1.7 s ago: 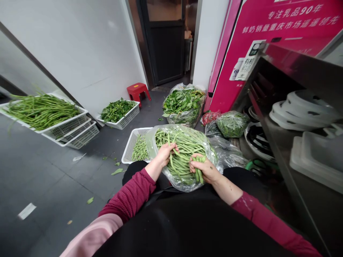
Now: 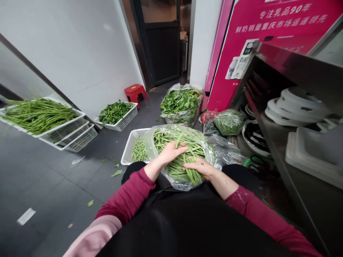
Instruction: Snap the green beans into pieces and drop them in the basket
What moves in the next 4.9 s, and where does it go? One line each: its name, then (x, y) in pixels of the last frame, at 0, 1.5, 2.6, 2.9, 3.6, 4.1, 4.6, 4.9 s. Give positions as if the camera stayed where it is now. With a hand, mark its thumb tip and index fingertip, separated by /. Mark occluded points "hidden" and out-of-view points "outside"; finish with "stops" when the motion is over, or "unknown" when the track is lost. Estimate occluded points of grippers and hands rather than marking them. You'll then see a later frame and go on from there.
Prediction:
bunch of snapped green bean pieces: (192, 173) (197, 162) (198, 164) (209, 166) (206, 174) (201, 180) (201, 171) (199, 179)
green bean: (178, 141) (190, 150) hidden hidden hidden hidden hidden hidden
green bean: hidden hidden (187, 145) (195, 153) (188, 158) (189, 165) (192, 161) (189, 169)
left hand: (188, 149)/(186, 149) (188, 156)/(187, 155) (185, 145)/(183, 152) (184, 155)/(186, 159) (178, 153)/(176, 157) (187, 163)/(185, 165) (185, 159)/(181, 165) (189, 165)/(185, 170)
right hand: (185, 165)/(185, 165) (193, 150)/(193, 149) (192, 156)/(193, 152) (207, 154)/(205, 151) (200, 159)/(200, 163) (194, 168)/(189, 170) (196, 159)/(197, 163) (192, 167)/(189, 166)

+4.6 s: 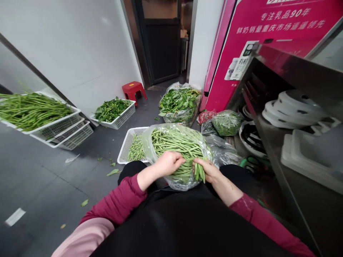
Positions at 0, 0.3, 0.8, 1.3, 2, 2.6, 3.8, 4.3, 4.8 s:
bunch of snapped green bean pieces: (199, 171) (197, 179) (202, 174) (148, 137) hidden hidden hidden hidden hidden
green bean: (190, 161) (187, 169) hidden hidden hidden hidden hidden hidden hidden
green bean: hidden hidden hidden hidden (185, 154) (188, 157) (197, 165) (194, 160) (187, 171)
left hand: (184, 159)/(180, 165) (188, 165)/(183, 170) (176, 167)/(174, 169) (176, 168)/(177, 165) (177, 161)/(180, 163) (192, 171)/(193, 179) (191, 146)/(188, 148) (192, 157)/(191, 160) (182, 170)/(181, 172)
right hand: (194, 159)/(195, 163) (191, 167)/(188, 166) (192, 168)/(194, 166) (140, 131)/(141, 130) (187, 154)/(189, 152) (187, 162)/(192, 165) (199, 162)/(194, 169) (196, 161)/(197, 167) (189, 170)/(189, 176)

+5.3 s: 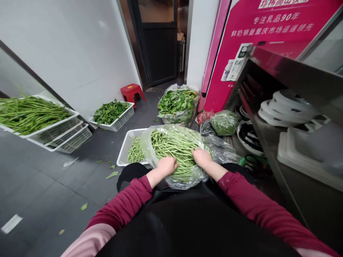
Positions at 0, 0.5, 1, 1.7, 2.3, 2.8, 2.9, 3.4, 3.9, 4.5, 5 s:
bunch of snapped green bean pieces: (207, 177) (211, 166) (196, 157) (200, 177) (193, 178) (200, 180) (200, 179) (203, 179) (208, 170) (203, 177) (202, 172)
green bean: hidden (199, 154) (202, 147) (191, 160) (185, 163) (184, 155) (186, 157) (191, 165) hidden hidden hidden
green bean: hidden hidden hidden hidden hidden hidden hidden hidden hidden (194, 165) (199, 152)
left hand: (178, 165)/(175, 165) (187, 169)/(189, 171) (188, 166)/(189, 170) (191, 181)/(188, 187) (184, 146)/(188, 152) (179, 145)/(180, 147) (181, 149)/(182, 155) (186, 157)/(187, 159) (172, 156)/(174, 151) (191, 165)/(192, 164) (188, 168)/(189, 172)
right hand: (196, 155)/(194, 155) (198, 159)/(198, 161) (190, 158)/(192, 160) (187, 167)/(190, 169) (189, 184)/(191, 183) (190, 165)/(190, 170) (192, 162)/(193, 167) (192, 161)/(189, 168) (202, 156)/(203, 160) (193, 162)/(193, 166) (196, 158)/(195, 158)

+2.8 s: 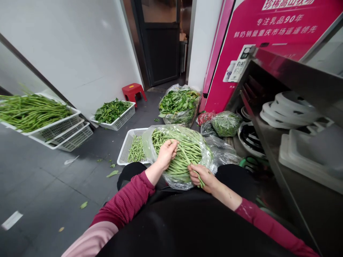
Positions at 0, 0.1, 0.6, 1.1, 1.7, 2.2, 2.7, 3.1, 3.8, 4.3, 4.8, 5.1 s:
bunch of snapped green bean pieces: (200, 180) (200, 179) (203, 179) (208, 170) (203, 177) (202, 171) (201, 173) (202, 180) (198, 178) (201, 178) (194, 173) (189, 176)
green bean: (185, 154) (187, 157) (191, 165) hidden hidden hidden hidden hidden hidden hidden hidden hidden
green bean: hidden hidden hidden hidden (195, 165) (200, 152) (194, 157) (186, 158) (191, 169) hidden hidden hidden
green bean: hidden hidden hidden hidden hidden hidden hidden hidden hidden hidden (178, 157) (178, 165)
left hand: (180, 145)/(181, 146) (182, 149)/(182, 154) (187, 157)/(187, 159) (172, 155)/(175, 150) (192, 164)/(192, 163) (189, 168)/(189, 171) (185, 167)/(183, 172) (179, 144)/(182, 143) (190, 163)/(188, 167) (171, 155)/(177, 150) (173, 158)/(172, 156) (174, 169)/(171, 168)
right hand: (190, 165)/(190, 170) (192, 162)/(193, 167) (192, 160)/(189, 167) (203, 155)/(204, 159) (194, 162)/(193, 165) (196, 157)/(195, 158) (194, 161)/(192, 162) (194, 171)/(189, 170) (193, 163)/(192, 166) (193, 168)/(194, 170) (189, 161)/(188, 161) (185, 160)/(187, 163)

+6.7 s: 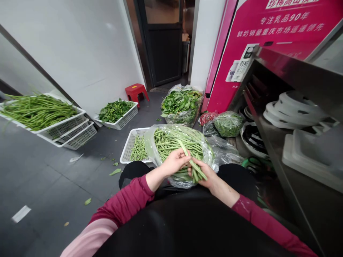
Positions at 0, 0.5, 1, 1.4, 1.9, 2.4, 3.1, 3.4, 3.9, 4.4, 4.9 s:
bunch of snapped green bean pieces: (197, 173) (200, 177) (196, 179) (198, 178) (201, 176) (206, 176) (199, 167) (199, 169) (202, 178) (206, 172) (199, 179)
green bean: (186, 153) (187, 158) (191, 170) (189, 164) hidden hidden hidden hidden hidden hidden hidden
green bean: hidden hidden hidden hidden hidden hidden (195, 160) (193, 161) (191, 157) (172, 152) (188, 160)
left hand: (194, 160)/(192, 161) (184, 151)/(185, 153) (193, 166)/(189, 164) (187, 160)/(186, 162) (182, 151)/(188, 147) (184, 152)/(185, 150) (192, 174)/(190, 178) (187, 173)/(191, 176) (183, 144)/(185, 146) (182, 155)/(179, 157) (185, 152)/(186, 153)
right hand: (192, 158)/(191, 162) (192, 160)/(192, 165) (190, 164)/(189, 167) (190, 167)/(190, 168) (194, 164)/(194, 165) (200, 164)/(201, 165) (195, 158)/(194, 159) (193, 160)/(193, 162) (197, 166)/(192, 167) (203, 155)/(205, 160) (191, 169)/(190, 170)

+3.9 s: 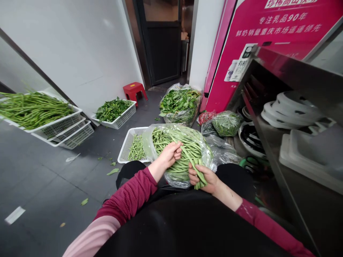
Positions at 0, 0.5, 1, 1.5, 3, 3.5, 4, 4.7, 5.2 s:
bunch of snapped green bean pieces: (200, 178) (205, 172) (198, 179) (198, 178) hidden hidden hidden hidden hidden
green bean: (189, 157) (170, 152) (186, 159) (190, 166) hidden hidden hidden hidden hidden
green bean: hidden hidden hidden hidden (172, 154) (185, 165) (181, 152) (185, 164) (190, 153)
left hand: (182, 143)/(184, 146) (181, 155)/(178, 157) (184, 152)/(184, 153) (188, 162)/(187, 166) (174, 164)/(173, 168) (188, 176)/(185, 181) (176, 142)/(180, 143) (185, 165)/(186, 166) (180, 157)/(179, 164)
right hand: (195, 166)/(191, 167) (202, 155)/(204, 160) (189, 168)/(189, 170) (192, 164)/(193, 167) unknown

